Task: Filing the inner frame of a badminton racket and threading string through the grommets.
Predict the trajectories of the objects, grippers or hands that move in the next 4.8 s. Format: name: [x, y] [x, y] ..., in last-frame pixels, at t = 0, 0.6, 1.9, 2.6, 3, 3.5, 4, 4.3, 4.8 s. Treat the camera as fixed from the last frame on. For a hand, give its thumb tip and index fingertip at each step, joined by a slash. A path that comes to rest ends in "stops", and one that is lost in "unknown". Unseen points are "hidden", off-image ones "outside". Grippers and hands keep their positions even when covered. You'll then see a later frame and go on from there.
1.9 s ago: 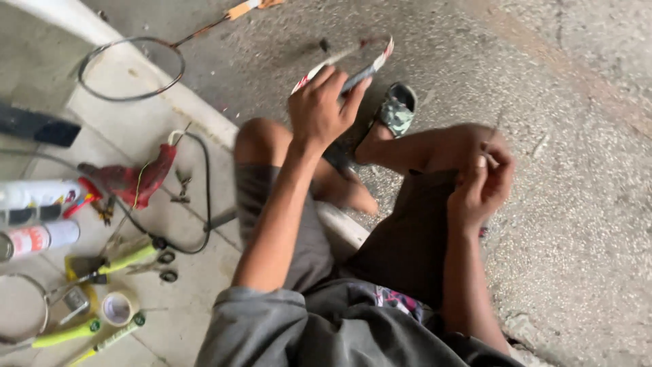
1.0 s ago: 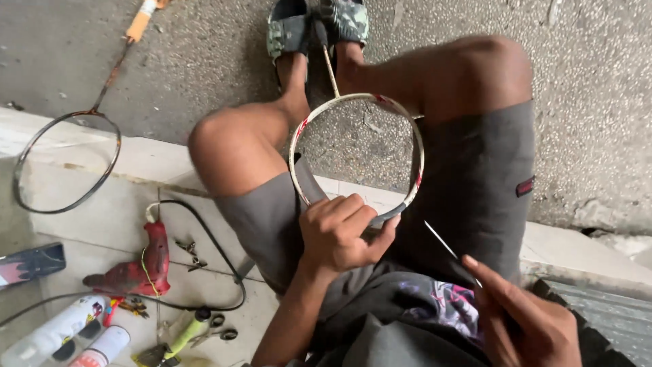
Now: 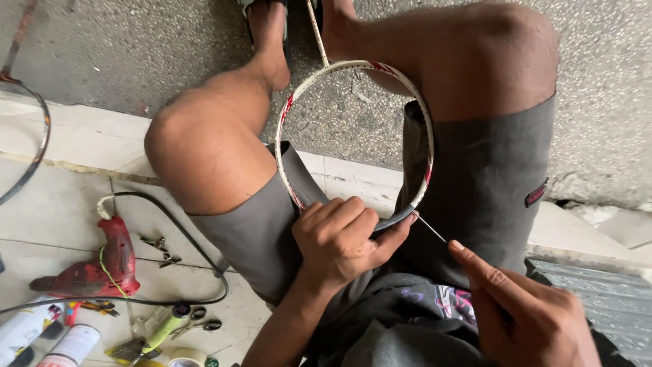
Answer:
white and red unstrung badminton racket: [327, 68] [304, 70] [310, 72] [309, 64] [311, 68] [313, 71] [316, 66] [314, 67] [307, 72]
thin metal needle file: [441, 238] [437, 231] [443, 243] [453, 238] [459, 241] [446, 249] [433, 237] [445, 243] [446, 238]
left hand: [414, 213]/[362, 238] [403, 217]/[357, 240] [411, 211]/[363, 236] [410, 212]/[367, 232] [407, 211]/[368, 233] [413, 216]/[367, 235] [406, 217]/[374, 232] stops
right hand: [479, 283]/[459, 246] [474, 271]/[450, 240] [480, 287]/[457, 249] [491, 264]/[455, 241] [504, 261]/[507, 273] [486, 298]/[461, 259] [465, 284]/[446, 243] [467, 278]/[453, 248] [472, 273]/[449, 252]

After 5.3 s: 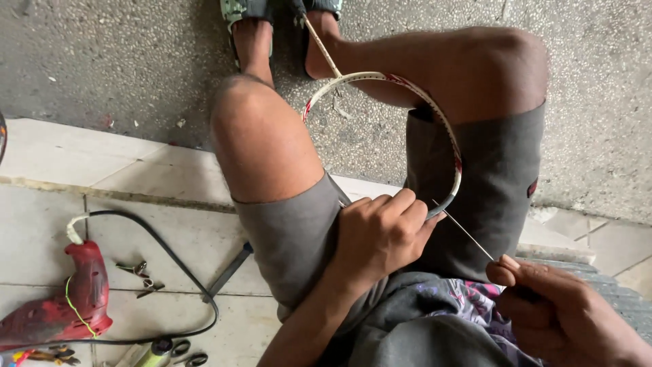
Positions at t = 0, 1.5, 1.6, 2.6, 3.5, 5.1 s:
white and red unstrung badminton racket: [340, 80] [346, 67] [341, 64] [354, 66] [364, 62] [383, 56]
thin metal needle file: [471, 236] [455, 233] [455, 236] [525, 272] [460, 234] [475, 240]
left hand: [444, 211]/[408, 226] [436, 216]/[409, 227] [436, 216]/[408, 228] [451, 211]/[412, 224] [445, 213]/[417, 224] [469, 206]/[430, 219]
right hand: [510, 261]/[513, 285] [486, 275]/[467, 244] [488, 263]/[463, 239] [539, 312]/[533, 316] [489, 278]/[477, 243] [500, 265]/[512, 295]

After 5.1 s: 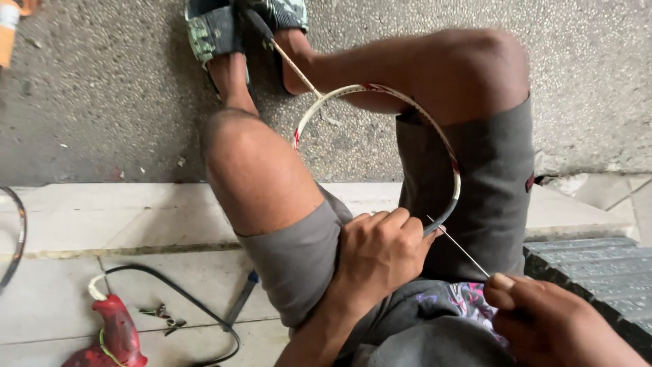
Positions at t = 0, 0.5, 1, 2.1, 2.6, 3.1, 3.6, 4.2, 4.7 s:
white and red unstrung badminton racket: [322, 99] [333, 88] [341, 81] [318, 95] [323, 111] [315, 121] [330, 121] [316, 123] [315, 119]
thin metal needle file: [466, 253] [482, 273] [463, 247] [463, 250] [547, 254] [571, 252] [504, 282] [460, 276] [450, 267]
left hand: [444, 227]/[407, 245] [447, 218]/[409, 236] [450, 215]/[406, 232] [429, 221]/[410, 238] [441, 267]/[428, 263] [430, 250]/[428, 240] [441, 275]/[430, 260] [427, 252]/[401, 256] [427, 245]/[398, 251]
right hand: [493, 278]/[508, 310] [527, 311]/[514, 301] [501, 284]/[477, 260] [493, 283]/[497, 287] [572, 300]/[548, 310] [587, 299]/[559, 297] [530, 323]/[525, 296] [489, 311]/[477, 290] [484, 301]/[466, 276]

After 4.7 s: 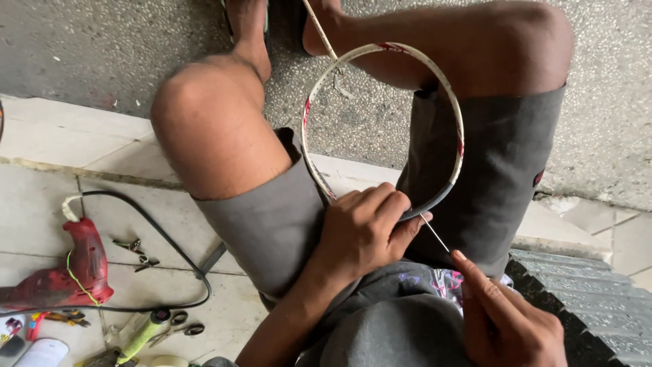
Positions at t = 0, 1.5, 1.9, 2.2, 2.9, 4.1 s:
thin metal needle file: [443, 245] [476, 258] [450, 243] [450, 243] [447, 244] [512, 262]
right hand: [470, 283]/[459, 255] [496, 304]/[488, 272] [473, 289]/[463, 255] [473, 290]/[462, 255] [468, 292]/[458, 256] [517, 307]/[509, 300]

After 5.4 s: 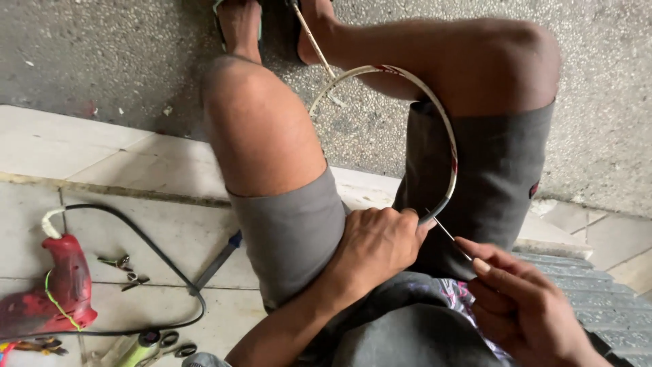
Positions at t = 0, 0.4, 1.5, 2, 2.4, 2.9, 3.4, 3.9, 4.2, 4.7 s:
white and red unstrung badminton racket: [335, 81] [329, 82] [328, 81] [332, 75] [332, 77] [348, 71] [349, 71] [338, 72] [326, 76] [326, 80]
thin metal needle file: [455, 241] [448, 238] [458, 242] [459, 245] [451, 246] [480, 250] [464, 239] [460, 237] [450, 236] [453, 243]
left hand: [431, 225]/[406, 233] [424, 227]/[404, 233] [429, 221]/[401, 235] [430, 214]/[402, 233] [430, 211]/[397, 232] [439, 217]/[404, 226] [442, 218]/[403, 230] [434, 220]/[397, 231] [420, 226]/[395, 236] [424, 225]/[397, 233]
right hand: [478, 267]/[458, 244] [473, 264]/[453, 243] [480, 278]/[470, 267] [487, 280]/[498, 297] [478, 283]/[487, 295] [505, 297]/[500, 259] [498, 281]/[480, 249] [496, 278]/[474, 244] [479, 269]/[460, 246] [475, 270]/[457, 249]

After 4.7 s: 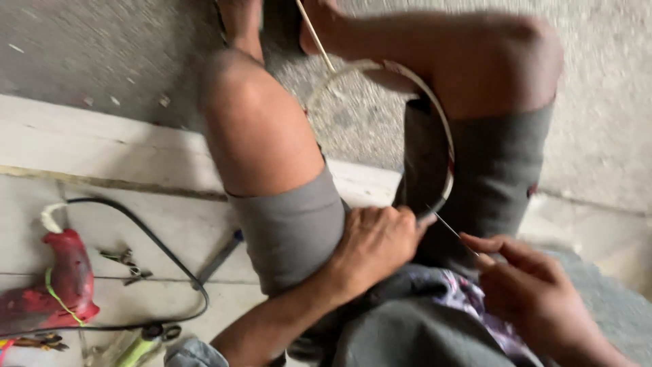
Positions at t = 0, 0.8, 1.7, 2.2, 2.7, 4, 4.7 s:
white and red unstrung badminton racket: [334, 73] [348, 72] [354, 66] [341, 68] [333, 76] [335, 74] [338, 70]
thin metal needle file: [459, 238] [472, 240] [479, 231] [467, 222] [451, 220] [473, 232] [475, 224]
left hand: [430, 220]/[403, 228] [446, 219]/[406, 229] [448, 214]/[410, 223] [437, 217]/[407, 229] [429, 215]/[400, 228] [433, 222]/[406, 228] [426, 219]/[395, 230]
right hand: [481, 264]/[463, 243] [496, 292]/[504, 287] [515, 268]/[495, 237] [514, 262]/[483, 231] [500, 259]/[463, 232] [514, 272]/[520, 277] [521, 260]/[495, 230]

